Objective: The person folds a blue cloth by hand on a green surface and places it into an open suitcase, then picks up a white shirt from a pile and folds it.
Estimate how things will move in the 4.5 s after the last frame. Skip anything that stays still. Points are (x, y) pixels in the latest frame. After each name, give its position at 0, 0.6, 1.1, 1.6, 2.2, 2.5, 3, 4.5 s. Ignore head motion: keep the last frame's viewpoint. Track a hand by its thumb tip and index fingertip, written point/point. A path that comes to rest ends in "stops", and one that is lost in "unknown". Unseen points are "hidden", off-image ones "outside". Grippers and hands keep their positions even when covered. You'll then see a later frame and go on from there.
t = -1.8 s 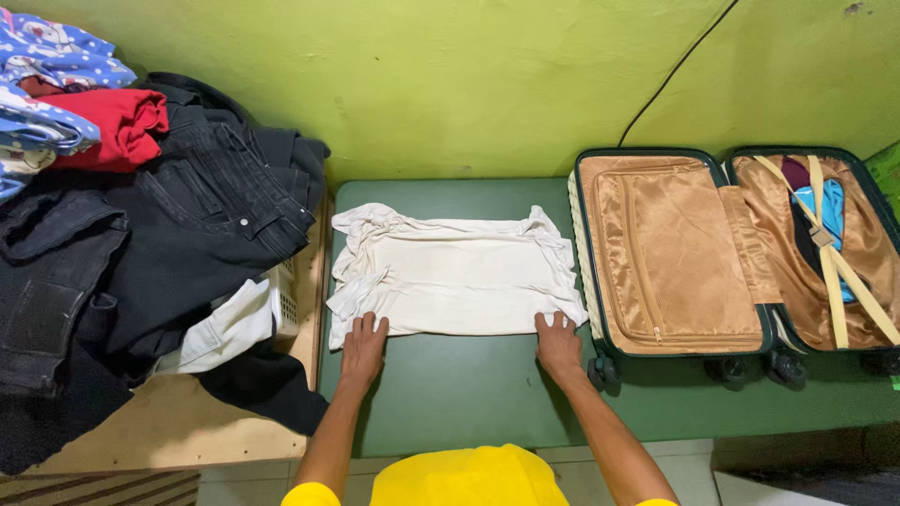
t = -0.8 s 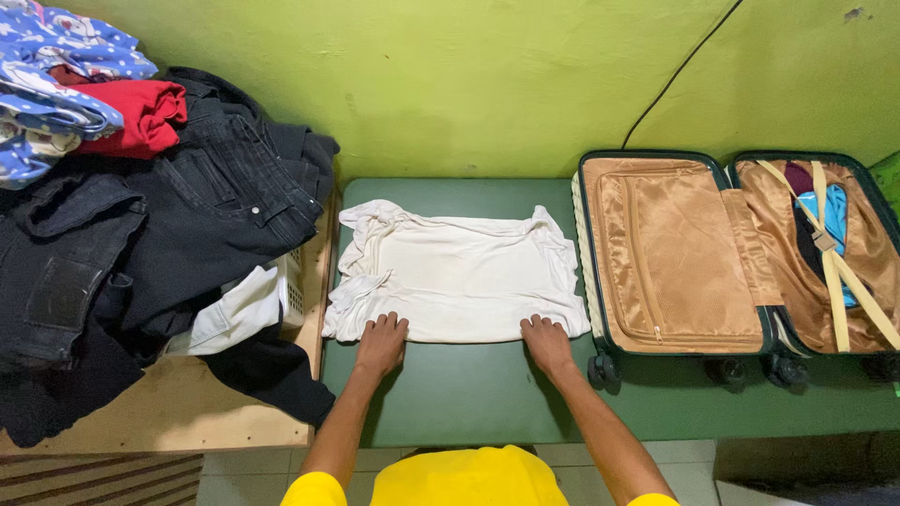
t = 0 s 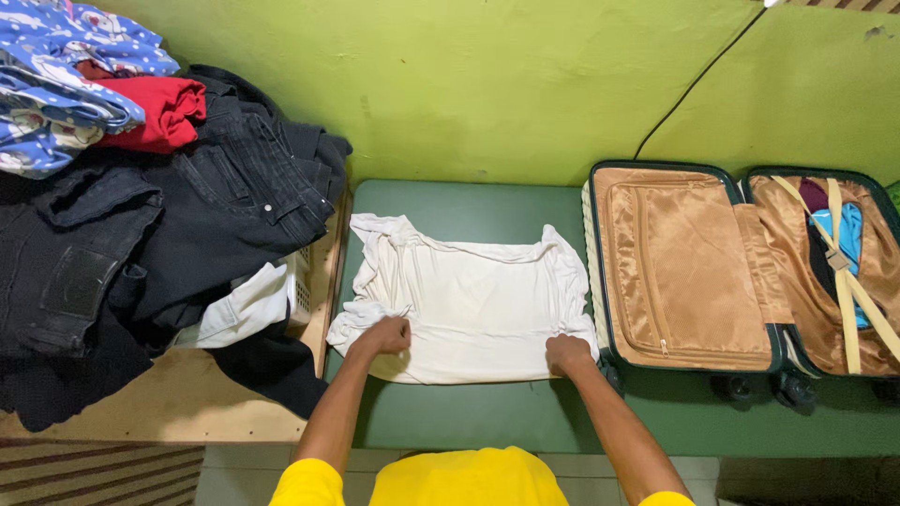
left hand: (404, 341)/(404, 341) (376, 308)/(379, 298) (381, 301)/(383, 293) (400, 293)/(400, 292) (358, 287)/(361, 279) (384, 342)/(394, 332) (370, 327)/(375, 314) (385, 262)/(393, 249)
right hand: (555, 357)/(555, 353) (563, 369)/(558, 358) (496, 338)/(493, 311) (426, 326)/(410, 314) (428, 306)/(422, 300) (455, 322)/(438, 321) (447, 345)/(435, 318) (534, 274)/(528, 260)

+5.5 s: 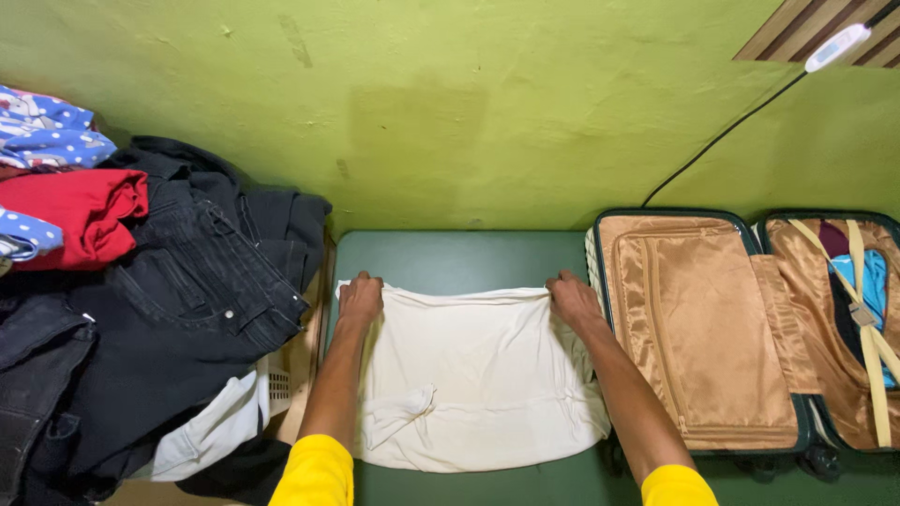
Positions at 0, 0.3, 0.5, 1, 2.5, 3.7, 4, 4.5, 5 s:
left hand: (373, 294)/(380, 287) (387, 293)/(378, 293) (386, 297)/(377, 293) (372, 355)/(382, 340) (364, 336)/(365, 327) (361, 389)/(364, 375) (380, 401)/(375, 387) (355, 378)/(354, 363) (339, 356)/(330, 334)
right hand: (559, 295)/(550, 288) (554, 305)/(551, 296) (555, 306)/(551, 297) (576, 341)/(581, 341) (562, 367)/(557, 324) (488, 393)/(473, 360) (449, 412)/(418, 387) (427, 413)/(398, 380) (411, 399)/(393, 387)

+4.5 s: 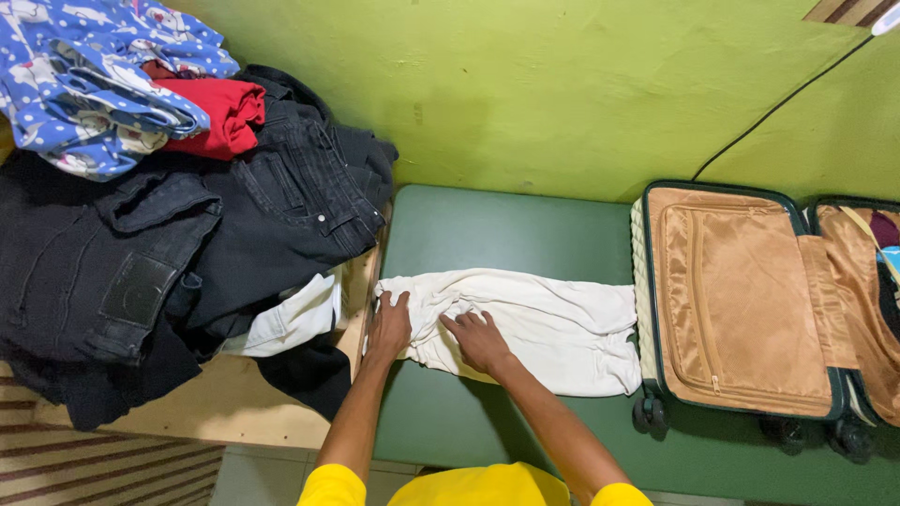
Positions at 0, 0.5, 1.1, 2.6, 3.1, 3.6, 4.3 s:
left hand: (407, 308)/(406, 296) (393, 289)/(387, 270) (427, 324)/(415, 308) (450, 298)/(457, 281) (432, 305)/(419, 281) (419, 300)/(415, 287) (422, 298)/(412, 284)
right hand: (467, 348)/(444, 316) (454, 333)/(440, 320) (464, 344)/(448, 323) (484, 351)/(477, 336) (471, 367)/(470, 329) (463, 381)/(458, 343) (455, 364)/(449, 352)

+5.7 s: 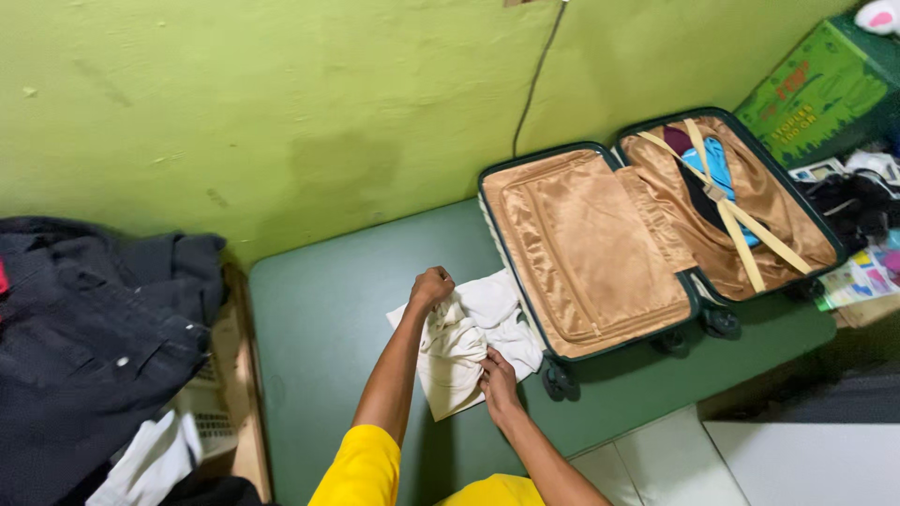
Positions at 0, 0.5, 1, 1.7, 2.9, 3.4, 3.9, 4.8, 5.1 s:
white shirt with printed text: (464, 337) (475, 340) (477, 335) (472, 337) (396, 358) (408, 355) stops
left hand: (450, 282)/(450, 283) (470, 265)/(467, 268) (427, 318)/(426, 305) (415, 324)/(412, 318) (351, 355)/(343, 346) (358, 320)/(355, 313) (367, 321)/(361, 314) (371, 327)/(355, 328) (360, 323)/(354, 323)
right hand: (483, 360)/(478, 347) (501, 355)/(502, 343) (487, 374)/(475, 358) (474, 368)/(503, 332) (415, 357)/(406, 323) (451, 304)/(450, 306) (430, 320)/(438, 305) (449, 337)/(466, 320) (463, 325)/(477, 311)

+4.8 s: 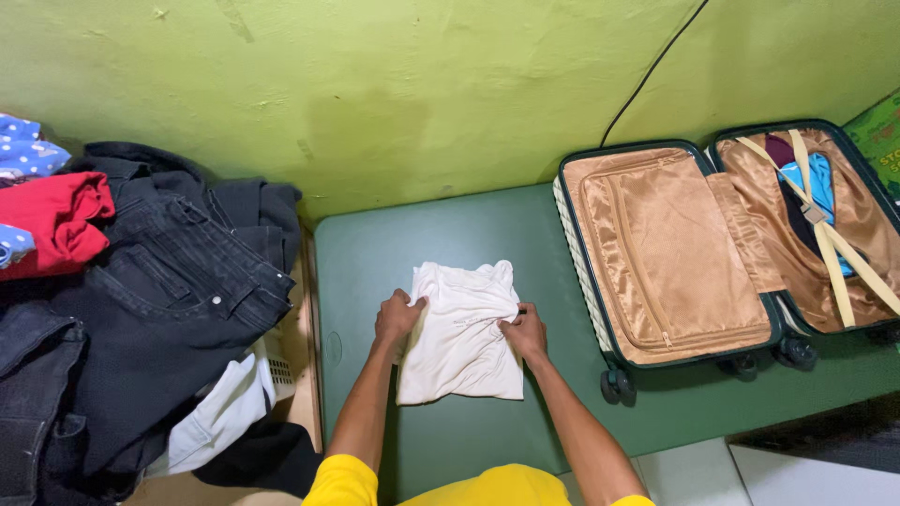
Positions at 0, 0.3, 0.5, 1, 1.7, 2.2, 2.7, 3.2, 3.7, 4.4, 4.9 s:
white shirt with printed text: (461, 333) (460, 334) (461, 333) (460, 337) (462, 335) (459, 338) (460, 352) (458, 355) (465, 367) (462, 364) (463, 358)
left hand: (424, 303)/(406, 301) (412, 297)/(404, 296) (413, 304)/(400, 302) (412, 332)/(402, 327) (426, 363)/(408, 348) (406, 360)/(394, 351) (397, 379)/(389, 355) (423, 392)/(421, 369) (424, 341)/(409, 332) (395, 315)/(402, 307) (414, 312)/(393, 292)
right hand: (500, 324)/(519, 309) (516, 314)/(531, 302) (510, 320)/(530, 316) (511, 338)/(531, 311) (502, 380)/(520, 336) (515, 401)/(528, 350) (508, 392)/(525, 347) (505, 401)/(502, 377) (509, 345)/(511, 341) (508, 302)/(508, 296) (511, 300)/(522, 286)

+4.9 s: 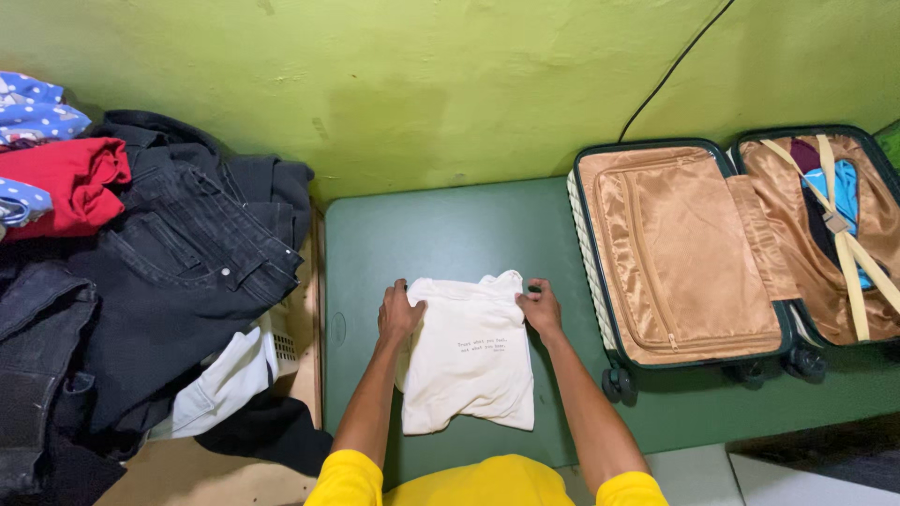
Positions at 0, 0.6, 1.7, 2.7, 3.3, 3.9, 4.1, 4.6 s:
left hand: (422, 304)/(402, 282) (429, 294)/(430, 274) (416, 281)/(422, 279) (412, 309)/(403, 319) (406, 302)/(402, 311) (407, 294)/(405, 300) (397, 284)/(402, 286) (428, 295)/(421, 286)
right hand: (519, 299)/(531, 286) (498, 302)/(493, 283) (514, 283)/(504, 277) (485, 330)/(480, 312) (410, 368)/(423, 367) (414, 367)/(420, 365) (413, 378)/(421, 376) (412, 369)/(415, 364)

